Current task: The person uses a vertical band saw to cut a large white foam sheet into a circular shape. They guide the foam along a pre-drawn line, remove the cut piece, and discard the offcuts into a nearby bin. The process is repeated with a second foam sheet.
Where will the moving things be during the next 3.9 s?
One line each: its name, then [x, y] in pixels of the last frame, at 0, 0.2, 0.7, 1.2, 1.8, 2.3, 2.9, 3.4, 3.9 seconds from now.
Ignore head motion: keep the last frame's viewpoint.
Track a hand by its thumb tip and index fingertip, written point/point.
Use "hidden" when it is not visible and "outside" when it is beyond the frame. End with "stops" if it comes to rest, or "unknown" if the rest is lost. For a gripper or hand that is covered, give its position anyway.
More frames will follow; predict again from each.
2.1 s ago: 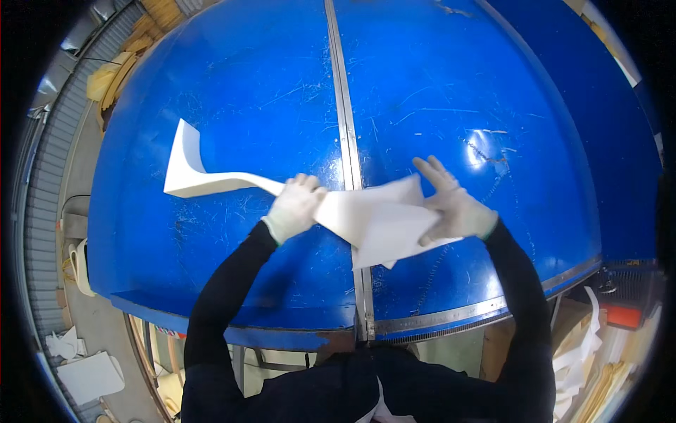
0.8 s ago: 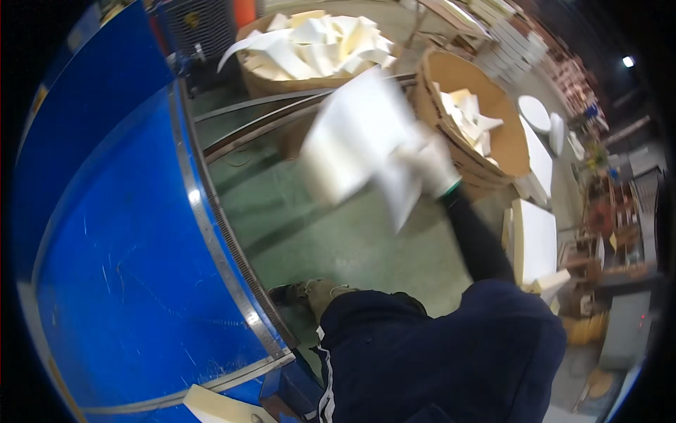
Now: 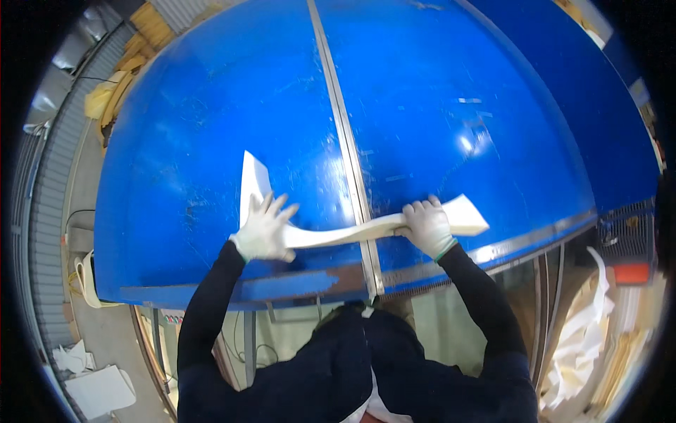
long curved white foam offcut: [343, 233] [333, 173] [279, 150] [331, 163] [227, 150] [233, 146] [546, 407] hidden outside
yellowish foam offcut pieces: hidden hidden [413, 111] [396, 163] [426, 109] [461, 374] hidden hidden hidden
left hand: [291, 256]/[295, 204] [285, 219]/[271, 184] [295, 156]/[266, 141] [291, 173]/[291, 137] [233, 166]/[234, 170] [239, 168]/[242, 158] [521, 407]/[534, 390] outside outside
right hand: [398, 232]/[409, 210] [391, 172]/[404, 159] [411, 114]/[419, 105] [383, 172]/[383, 157] [419, 110]/[437, 105] [464, 372]/[493, 379] unknown

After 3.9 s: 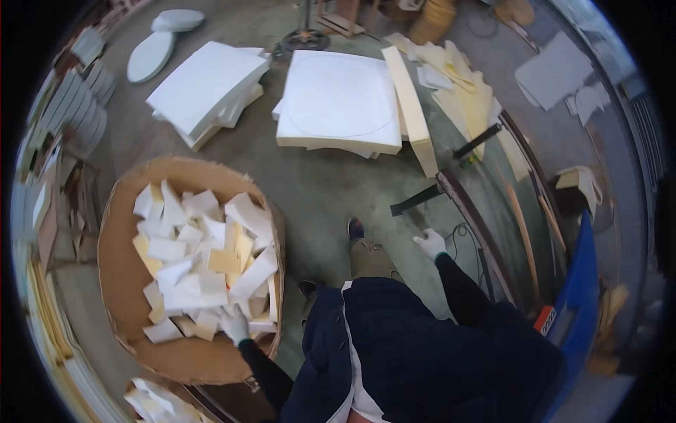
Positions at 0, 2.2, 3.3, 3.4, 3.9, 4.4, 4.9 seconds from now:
large white foam sheet with drawn circle: [340, 100] hidden outside outside outside outside outside
left hand: [231, 304]/[216, 307] outside [507, 420]/[512, 412] [507, 419]/[512, 412] [508, 418]/[511, 413] [507, 421]/[509, 414] outside

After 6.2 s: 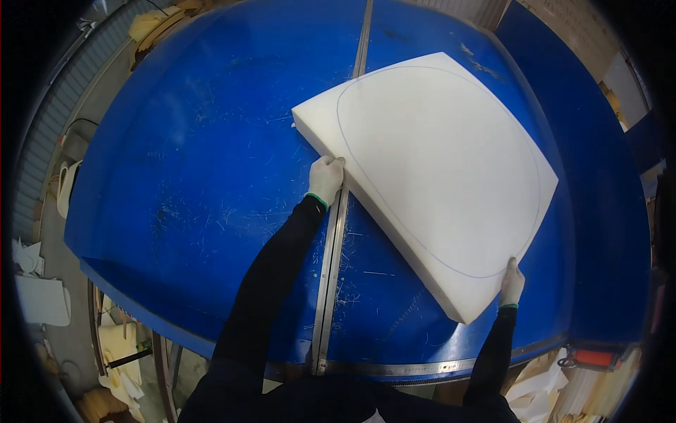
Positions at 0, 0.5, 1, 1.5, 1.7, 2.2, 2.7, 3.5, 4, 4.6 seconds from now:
large white foam sheet with drawn circle: [433, 174] [439, 164] [442, 155] [444, 145] [441, 142] [437, 144] [449, 145] [447, 161] [448, 172] [452, 189]
left hand: [342, 159]/[344, 166] [359, 164]/[359, 169] [375, 167]/[376, 175] [393, 168]/[394, 177] [396, 168]/[396, 176] [398, 171]/[397, 176] [400, 171]/[398, 176] [386, 169]/[386, 174] [371, 165]/[372, 171] [355, 156]/[353, 161]
right hand: [515, 257]/[504, 263] [529, 237]/[521, 246] [537, 220]/[532, 226] [543, 201]/[539, 209] [542, 195]/[539, 203] [541, 193]/[541, 202] [547, 199]/[547, 205] [540, 219]/[538, 229] [533, 244]/[529, 260] [515, 281]/[509, 297]

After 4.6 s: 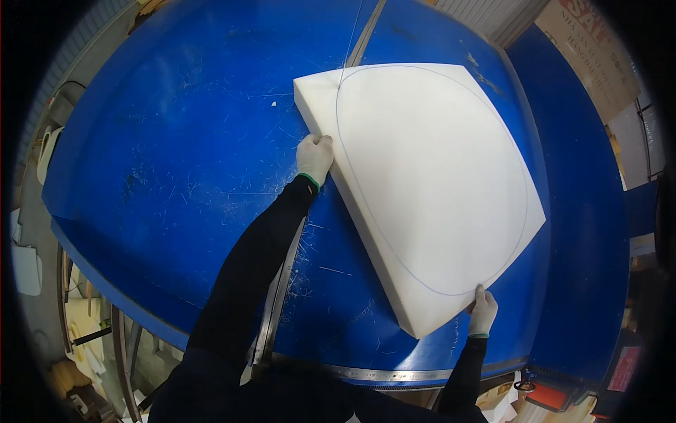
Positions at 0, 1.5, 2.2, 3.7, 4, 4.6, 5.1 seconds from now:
left hand: [328, 138]/[325, 144] [340, 184]/[321, 185] [335, 170]/[320, 173] [329, 128]/[317, 132] [329, 154]/[308, 154] [312, 221]/[298, 211] [310, 204]/[299, 195]
right hand: [482, 285]/[475, 300] [496, 281]/[485, 290] [490, 282]/[479, 287] [463, 288]/[450, 296] [463, 290]/[450, 297] [463, 288]/[449, 294] [459, 281]/[446, 287]

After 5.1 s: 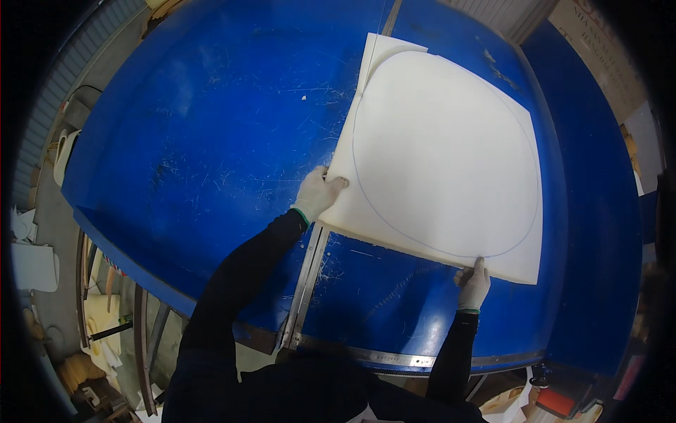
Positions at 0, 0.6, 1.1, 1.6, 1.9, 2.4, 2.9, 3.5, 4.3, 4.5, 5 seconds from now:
large white foam sheet with drawn circle: [444, 159] [443, 152] [443, 154] [448, 153] [441, 154] [446, 155] [446, 157] [445, 166] [446, 174] [443, 177] [441, 185]
left hand: [343, 181]/[332, 175] [346, 164]/[334, 159] [344, 152]/[324, 145] [365, 194]/[361, 198] [358, 190]/[355, 193] [352, 174]/[350, 181] [348, 160]/[347, 169] [342, 141]/[340, 153] [329, 118]/[337, 127] [326, 115]/[334, 122] [329, 110]/[335, 118]
right hand: [485, 257]/[473, 264] [480, 249]/[470, 255] [476, 249]/[464, 259] [536, 258]/[534, 265] [529, 257]/[525, 266] [525, 267]/[519, 274] [517, 278]/[511, 285] [502, 291]/[495, 298] [476, 314]/[469, 320] [463, 320]/[456, 327] [438, 331]/[431, 338]

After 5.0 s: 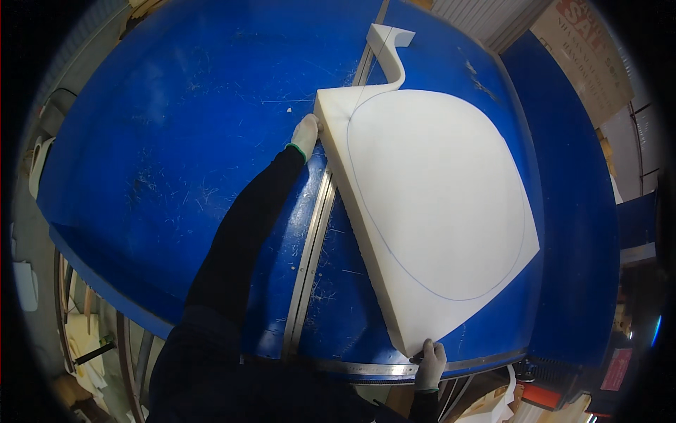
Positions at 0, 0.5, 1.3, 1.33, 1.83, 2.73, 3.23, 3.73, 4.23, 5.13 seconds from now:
large white foam sheet with drawn circle: [433, 199] [432, 203] [433, 204] [434, 203] [435, 206] [433, 214] [428, 214] [431, 215] [433, 210] [433, 201]
left hand: [317, 120]/[323, 129] [374, 209]/[340, 179] [364, 194]/[338, 167] [364, 193]/[338, 166] [361, 184]/[335, 164] [344, 157]/[317, 152] [339, 190]/[314, 176] [336, 236]/[318, 222] [337, 223]/[321, 214] [332, 186]/[313, 182]
right hand: [432, 340]/[425, 347] [500, 279]/[489, 288] [492, 285]/[484, 289] [492, 285]/[483, 290] [483, 297]/[474, 299] [453, 316]/[442, 320] [461, 323]/[445, 331] [475, 313]/[465, 319] [475, 309]/[466, 314] [464, 302]/[454, 304]

